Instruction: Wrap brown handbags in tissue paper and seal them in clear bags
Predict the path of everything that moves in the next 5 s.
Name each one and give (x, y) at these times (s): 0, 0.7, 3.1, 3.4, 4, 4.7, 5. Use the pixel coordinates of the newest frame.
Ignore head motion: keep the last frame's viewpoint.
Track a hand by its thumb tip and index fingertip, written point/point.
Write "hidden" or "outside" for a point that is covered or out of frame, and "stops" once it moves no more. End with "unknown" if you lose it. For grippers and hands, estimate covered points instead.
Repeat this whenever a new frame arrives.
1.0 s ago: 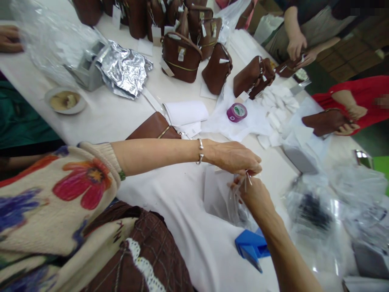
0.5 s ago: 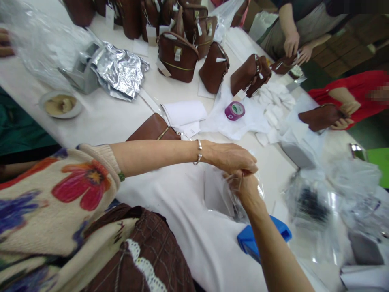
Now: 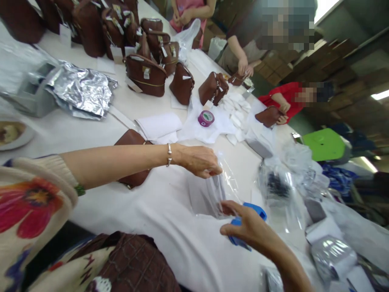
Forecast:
tissue-wrapped handbag in clear plastic bag: (211, 193) (218, 211) (197, 191) (195, 196) (193, 202) (212, 200) (222, 205)
left hand: (207, 172)/(208, 175) (190, 194)/(187, 197) (180, 159)/(179, 164) (186, 172)/(181, 174) (176, 168)/(169, 175) (170, 228)/(198, 205) (191, 183)/(186, 182)
right hand: (225, 219)/(221, 204) (240, 221)/(230, 210) (189, 199)/(189, 180) (188, 200)/(186, 184) (177, 217)/(182, 186) (221, 215)/(219, 204) (252, 237)/(247, 241)

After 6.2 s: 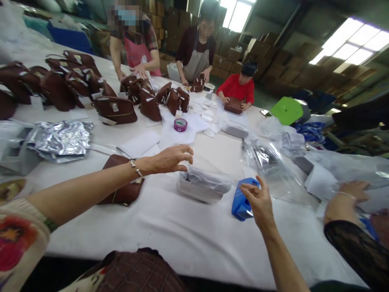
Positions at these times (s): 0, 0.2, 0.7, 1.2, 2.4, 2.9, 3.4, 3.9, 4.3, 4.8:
tissue-wrapped handbag in clear plastic bag: (205, 185) (203, 183) (201, 181) (201, 178) (193, 172) (212, 181) (208, 176) (202, 169) (200, 171) (198, 171)
left hand: (188, 169)/(191, 166) (192, 165)/(189, 165) (184, 178)/(189, 159) (190, 178)/(193, 163) (177, 142)/(179, 148) (205, 185)/(218, 169) (203, 169)/(211, 169) (198, 164)/(203, 164) (200, 168)/(203, 166) (201, 164)/(201, 165)
right hand: (242, 187)/(256, 177) (229, 189)/(231, 183) (232, 183)/(227, 184) (233, 182)/(229, 181) (235, 186)/(241, 189) (228, 203)/(238, 206) (219, 188)/(215, 183) (225, 180)/(218, 174) (220, 184)/(214, 186) (220, 181)/(218, 182)

